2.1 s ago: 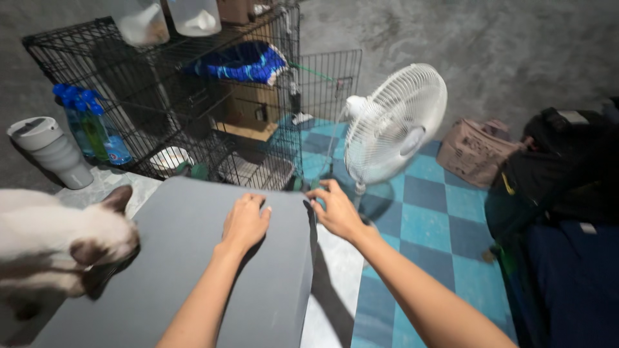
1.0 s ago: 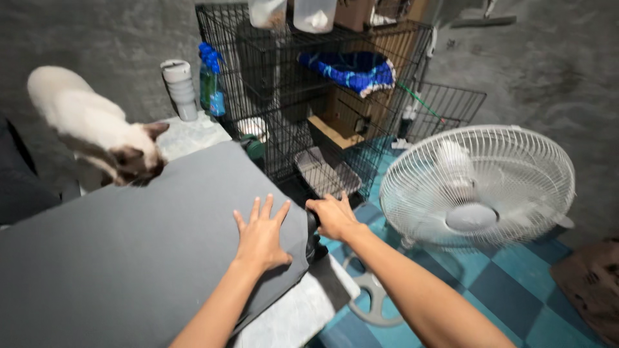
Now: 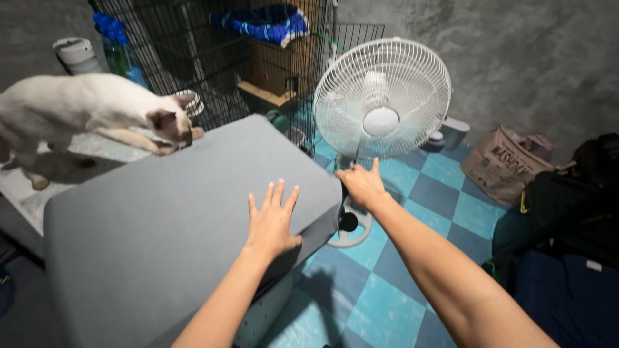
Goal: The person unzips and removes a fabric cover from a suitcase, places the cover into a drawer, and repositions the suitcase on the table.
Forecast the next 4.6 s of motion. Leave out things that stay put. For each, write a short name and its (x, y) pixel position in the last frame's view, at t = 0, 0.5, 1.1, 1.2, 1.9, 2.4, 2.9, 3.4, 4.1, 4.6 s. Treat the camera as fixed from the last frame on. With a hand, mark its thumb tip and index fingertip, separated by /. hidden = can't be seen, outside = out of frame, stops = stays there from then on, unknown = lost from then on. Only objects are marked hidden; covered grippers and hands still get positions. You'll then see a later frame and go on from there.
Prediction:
dark hard-shell suitcase with green wheels: (193, 227) (194, 238) (179, 203) (173, 201) (169, 196) stops
gray fabric suitcase cover: (184, 227) (184, 234) (164, 198) (157, 195) (152, 189) (139, 191) (161, 192) (162, 191) (165, 189) (152, 191)
left hand: (298, 242)/(295, 186) (276, 263)/(283, 204) (204, 264)/(219, 198) (195, 262)/(212, 197) (175, 220)/(194, 200) (222, 225)/(226, 210) (277, 220)/(282, 197) (281, 210)/(278, 206) (274, 188)/(278, 182) (241, 180)/(250, 174)
right hand: (354, 186)/(341, 177) (344, 199)/(337, 188) (312, 237)/(317, 227) (305, 240)/(311, 232) (268, 264)/(281, 248) (281, 230)/(285, 211) (295, 225)/(299, 222) (297, 225)/(295, 223) (306, 232)/(304, 226) (288, 192)/(288, 189)

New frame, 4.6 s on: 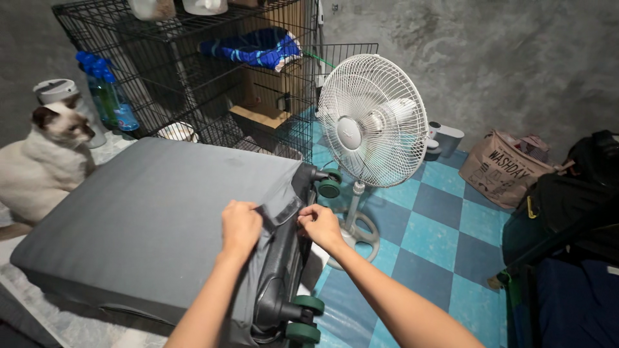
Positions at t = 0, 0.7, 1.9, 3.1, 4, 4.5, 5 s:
gray fabric suitcase cover: (160, 232) (154, 242) (165, 238) (156, 229) (175, 225) (159, 228) (150, 225)
left hand: (252, 211)/(260, 203) (278, 228)/(272, 199) (297, 287)/(294, 274) (284, 226)/(284, 206) (306, 207)/(297, 176) (295, 203)/(292, 181) (260, 198)/(265, 183)
right hand: (301, 218)/(301, 215) (313, 239)/(317, 244) (348, 287)/(343, 289) (328, 220)/(318, 220) (351, 181)/(349, 180) (310, 151)/(307, 148) (293, 184)/(298, 174)

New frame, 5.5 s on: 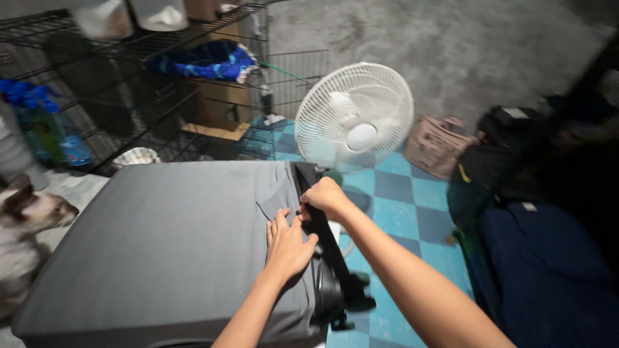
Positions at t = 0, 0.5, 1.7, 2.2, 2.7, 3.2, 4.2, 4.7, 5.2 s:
dark hard-shell suitcase with green wheels: (193, 251) (182, 260) (205, 252) (239, 242) (239, 249) (260, 249) (293, 237) (294, 235) (312, 243)
gray fabric suitcase cover: (174, 251) (163, 257) (153, 258) (141, 251) (165, 248) (179, 248) (205, 234) (190, 229) (217, 225)
left hand: (314, 236)/(301, 219) (327, 297)/(311, 247) (222, 276)/(224, 263) (200, 278)/(201, 260) (130, 247)/(115, 225) (121, 220)/(99, 211) (158, 181)/(137, 171) (153, 171)/(148, 176) (146, 185)/(148, 186)
right hand: (303, 196)/(308, 192) (310, 244)/(319, 248) (243, 264)/(247, 250) (214, 248)/(223, 239) (167, 253)/(188, 233) (213, 214)/(242, 199) (256, 172)/(262, 169) (213, 152)/(220, 154) (95, 153)/(98, 158)

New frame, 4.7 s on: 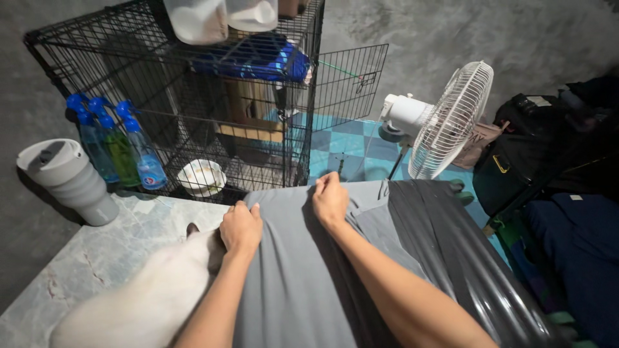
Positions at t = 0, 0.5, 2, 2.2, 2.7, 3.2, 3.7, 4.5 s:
dark hard-shell suitcase with green wheels: (416, 266) (426, 270) (426, 270) (426, 270) (435, 270) (429, 273) (439, 282) (412, 275)
gray fabric suitcase cover: (309, 271) (320, 258) (323, 271) (320, 264) (317, 262) (309, 274) (324, 298) (318, 324)
left hand: (256, 205)/(245, 210) (232, 218)/(231, 218) (279, 203)/(263, 190) (276, 203)/(265, 194) (238, 210)/(236, 213) (227, 224)/(227, 224) (309, 237)/(288, 216) (398, 324)/(360, 285)
right hand: (321, 179)/(326, 181) (206, 193)/(206, 197) (345, 199)/(379, 184) (358, 198)/(377, 193) (346, 192)/(350, 194) (316, 199)/(317, 202) (378, 227)/(392, 210) (419, 303)/(434, 279)

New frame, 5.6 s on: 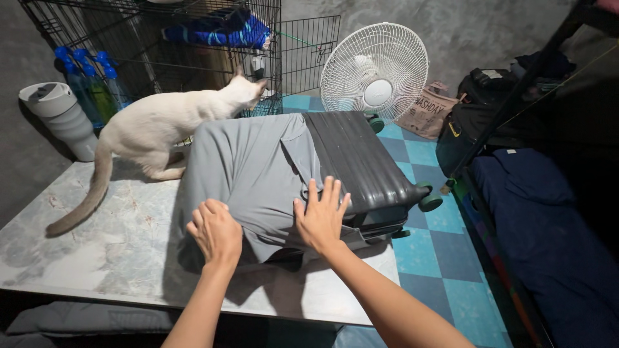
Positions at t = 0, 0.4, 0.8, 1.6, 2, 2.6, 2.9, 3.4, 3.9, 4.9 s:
gray fabric suitcase cover: (256, 184) (253, 188) (269, 187) (263, 189) (259, 190) (260, 188) (252, 193) (249, 195) (247, 198) (249, 192)
left hand: (226, 209)/(221, 208) (207, 204)/(188, 199) (199, 200)/(217, 206) (204, 217)/(202, 220) (193, 237)/(201, 236) (214, 278)/(238, 265) (244, 272)/(269, 245) (245, 274)/(273, 247) (259, 261)/(278, 239) (277, 253)/(290, 242)
right hand: (298, 201)/(315, 180) (263, 207)/(280, 183) (216, 221)/(230, 190) (252, 195)/(252, 185) (297, 212)/(308, 195) (350, 246)/(360, 234) (355, 247)/(365, 240) (361, 246)/(366, 243) (357, 260)/(365, 250) (307, 261)/(317, 271)

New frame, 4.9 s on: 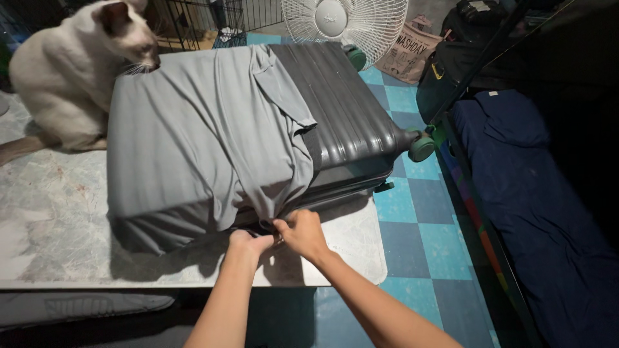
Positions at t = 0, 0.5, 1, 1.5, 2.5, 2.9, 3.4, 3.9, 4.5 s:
dark hard-shell suitcase with green wheels: (305, 130) (304, 131) (302, 135) (302, 135) (315, 134) (332, 140) stops
gray fabric suitcase cover: (203, 145) (188, 146) (195, 141) (197, 144) (181, 136) (197, 148) (212, 135) stops
left hand: (245, 213)/(258, 201) (237, 216)/(253, 205) (133, 207)/(112, 231) (151, 177)/(113, 188) (147, 128)/(135, 131) (166, 111)/(147, 93) (191, 89)/(161, 79) (185, 86)/(150, 80) (182, 62)/(162, 76)
right hand: (277, 221)/(289, 230) (257, 227)/(271, 217) (248, 208)/(261, 204) (241, 172)/(260, 136) (174, 139)/(179, 117) (222, 99)/(226, 83) (272, 79)/(273, 78) (278, 75)/(291, 70) (286, 81)/(292, 83)

